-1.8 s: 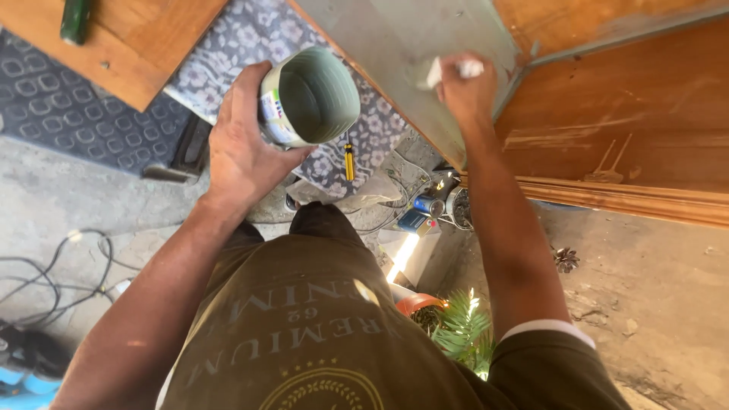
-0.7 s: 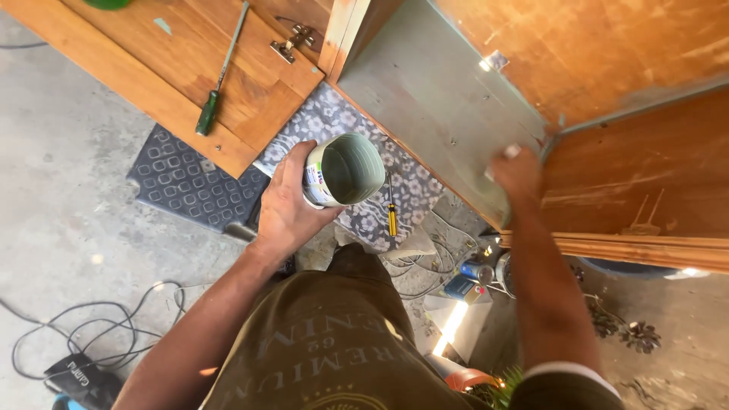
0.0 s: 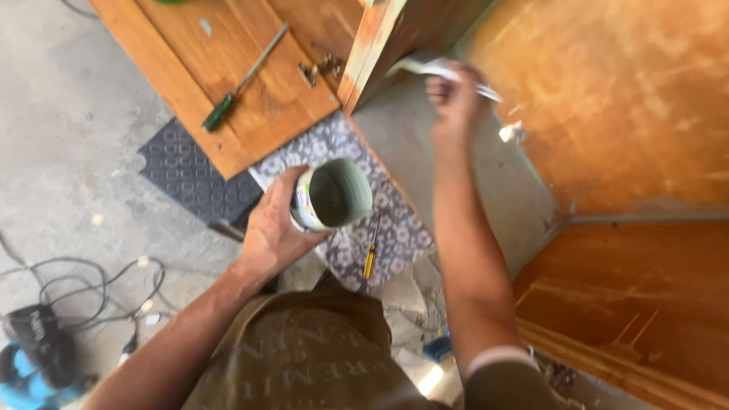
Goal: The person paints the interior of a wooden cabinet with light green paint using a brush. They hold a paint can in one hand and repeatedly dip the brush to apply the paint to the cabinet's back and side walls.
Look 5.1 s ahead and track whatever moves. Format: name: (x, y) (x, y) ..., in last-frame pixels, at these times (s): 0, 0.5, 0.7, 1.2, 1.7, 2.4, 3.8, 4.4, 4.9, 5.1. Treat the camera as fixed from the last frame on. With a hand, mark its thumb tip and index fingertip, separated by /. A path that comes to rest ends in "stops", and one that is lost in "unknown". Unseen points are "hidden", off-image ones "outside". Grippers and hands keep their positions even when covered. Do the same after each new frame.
open can of light green paint: (331, 195) (354, 181) (368, 168) (362, 161) (353, 170) (374, 163) (301, 204) (302, 207) (327, 213) (330, 211)
white-handled paintbrush: (444, 72) (438, 68) outside (477, 109) (411, 187) (455, 175) (436, 80) (437, 83) outside outside
left hand: (331, 232)/(307, 171) (362, 223)/(328, 153) (378, 213)/(339, 144) (366, 214)/(331, 132) (342, 213)/(332, 142) (360, 204)/(351, 142) (315, 243)/(271, 186) (311, 245)/(268, 183) (332, 251)/(305, 191) (336, 250)/(308, 188)
right hand: (451, 64)/(452, 64) (452, 54)/(450, 60) (650, 26)/(635, 10) (487, 125)/(466, 126) (396, 184)/(393, 192) (446, 182)/(435, 164) (440, 82)/(443, 75) (449, 82)/(441, 83) outside (564, 21)/(565, 4)

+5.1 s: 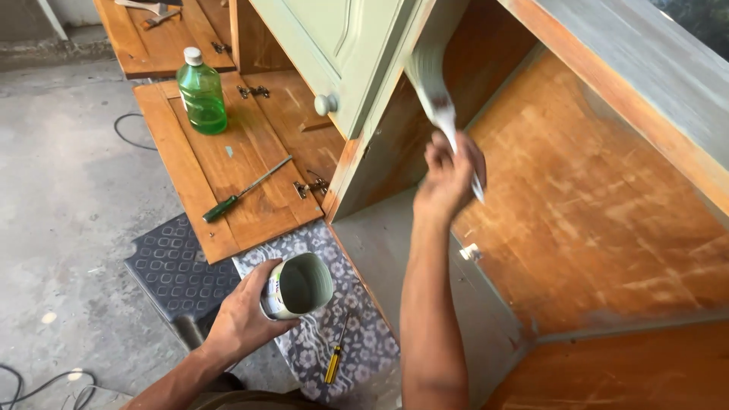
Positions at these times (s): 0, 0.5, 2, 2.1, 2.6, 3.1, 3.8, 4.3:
open can of light green paint: (297, 286) (310, 288) (290, 282) (291, 282) (301, 285) (322, 276) (301, 285) (294, 281)
white-handled paintbrush: (445, 121) (502, 86) (447, 135) (406, 202) (423, 176) (459, 133) (475, 171) (441, 192)
left hand: (296, 326)/(282, 263) (308, 330)/(294, 262) (297, 321)/(273, 253) (295, 321)/(272, 257) (303, 326)/(280, 259) (327, 313)/(305, 249) (305, 319)/(282, 264) (302, 314)/(274, 256)
right hand: (459, 147)/(459, 139) (514, 110)/(520, 93) (461, 145)/(461, 136) (416, 201)/(410, 215) (435, 181)/(438, 175) (473, 139)/(471, 134) (489, 175)/(488, 171) (452, 190)/(458, 195)

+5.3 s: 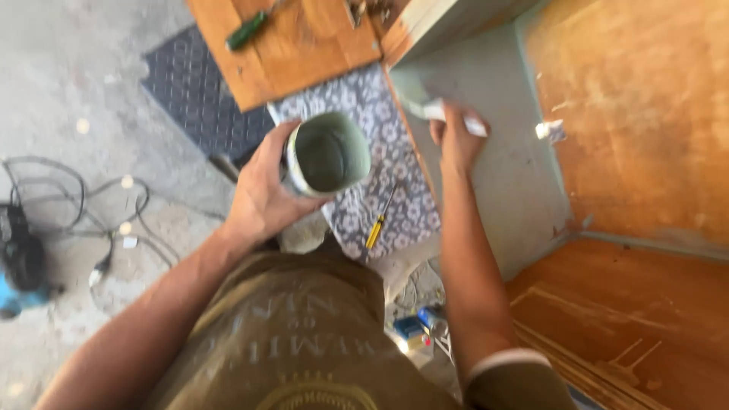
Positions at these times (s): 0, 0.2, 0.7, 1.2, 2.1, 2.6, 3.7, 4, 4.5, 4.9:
open can of light green paint: (327, 155) (330, 155) (343, 149) (360, 136) (375, 147) (376, 152) (329, 167) (332, 168) (344, 175) (399, 158)
white-handled paintbrush: (439, 109) (443, 95) (465, 73) (469, 79) (473, 52) (466, 63) (471, 68) outside (560, 14) (486, 60)
left hand: (331, 200)/(299, 121) (335, 199)/(303, 125) (349, 196)/(316, 116) (368, 178)/(332, 103) (378, 192)/(350, 115) (380, 197)/(352, 112) (335, 213)/(300, 124) (341, 214)/(306, 124) (352, 217)/(318, 139) (400, 198)/(376, 117)
right hand: (445, 105)/(439, 119) (450, 91)/(448, 91) (469, 70)/(468, 70) (475, 83)/(471, 78) (485, 49)/(483, 44) (476, 58)/(471, 58) (489, 55)/(482, 70) outside outside/(580, 4) (492, 53)/(494, 53)

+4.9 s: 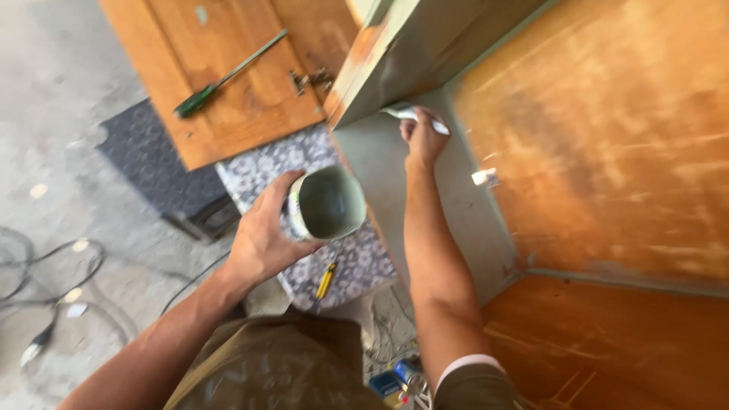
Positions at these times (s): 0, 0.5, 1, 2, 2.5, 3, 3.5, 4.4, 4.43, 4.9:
open can of light green paint: (326, 204) (377, 167) (367, 192) (384, 161) (299, 199) (310, 204) (305, 190) (322, 196) (322, 195) (315, 203)
white-handled paintbrush: (413, 116) (557, 177) (389, 195) (543, 157) (455, 110) (497, 116) (625, 27) (472, 118) (468, 117) (460, 103)
left hand: (330, 240)/(302, 169) (362, 205)/(359, 140) (360, 222)/(358, 162) (375, 202)/(360, 134) (306, 236)/(270, 178) (318, 238)/(283, 179) (316, 225)/(277, 165) (323, 229)/(292, 168) (322, 230)/(291, 169) (311, 235)/(281, 173)
right hand: (419, 111)/(419, 110) (613, 203)/(595, 190) (387, 196)/(378, 201) (575, 181)/(577, 175) (464, 103)/(466, 106) (518, 118)/(517, 119) (656, 30)/(652, 32) (477, 125)/(483, 119) (477, 122)/(481, 116) (470, 101)/(467, 102)

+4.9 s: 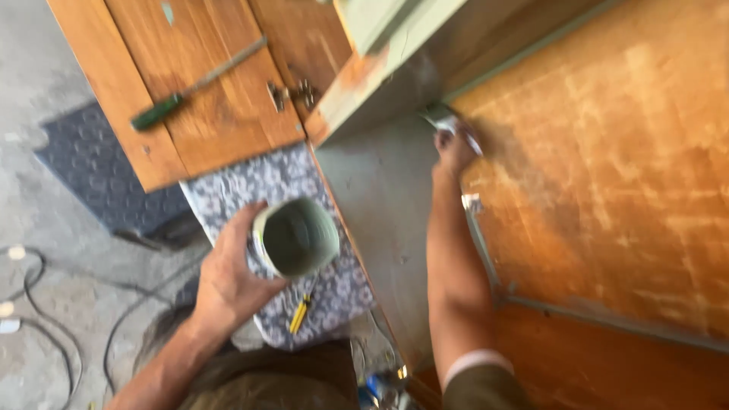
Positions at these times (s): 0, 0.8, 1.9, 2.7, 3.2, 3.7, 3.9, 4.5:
open can of light green paint: (295, 239) (301, 238) (310, 240) (314, 249) (319, 256) (313, 255) (309, 261) (297, 259)
white-handled paintbrush: (450, 126) (450, 124) (499, 158) (445, 136) (578, 80) (427, 136) (565, 93) (420, 162)
left hand: (289, 275)/(258, 204) (292, 277)/(264, 201) (310, 277)/(281, 204) (313, 287)/(282, 213) (316, 296)/(292, 221) (308, 297)/(286, 218) (308, 304)/(285, 228) (294, 300)/(273, 215)
right hand: (460, 126)/(457, 127) (455, 110)/(450, 117) (514, 165)/(514, 160) (456, 126)/(457, 133) (586, 125)/(580, 91) (433, 126)/(436, 129) (599, 95)/(562, 102) (430, 159)/(434, 165)

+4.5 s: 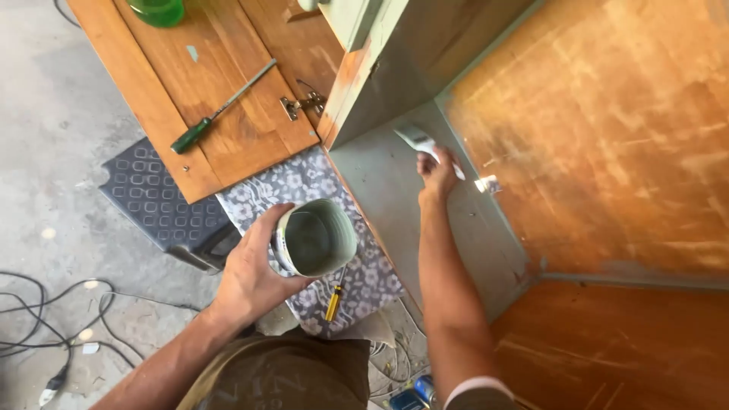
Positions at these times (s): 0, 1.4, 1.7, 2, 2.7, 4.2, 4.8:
open can of light green paint: (313, 238) (303, 236) (305, 232) (304, 241) (308, 230) (317, 224) (308, 228)
white-handled paintbrush: (428, 148) (429, 114) (473, 137) (498, 100) (419, 133) (382, 241) (342, 232)
left hand: (315, 275)/(287, 201) (298, 278)/(273, 203) (304, 271)/(276, 194) (301, 280)/(277, 202) (307, 269)/(280, 195) (313, 259)/(296, 205) (234, 321)/(236, 277)
right hand: (437, 143)/(442, 148) (433, 103)/(438, 109) (490, 130)/(487, 139) (520, 104)/(514, 115) (434, 123)/(429, 132) (409, 259)/(408, 264) (372, 254)/(361, 239)

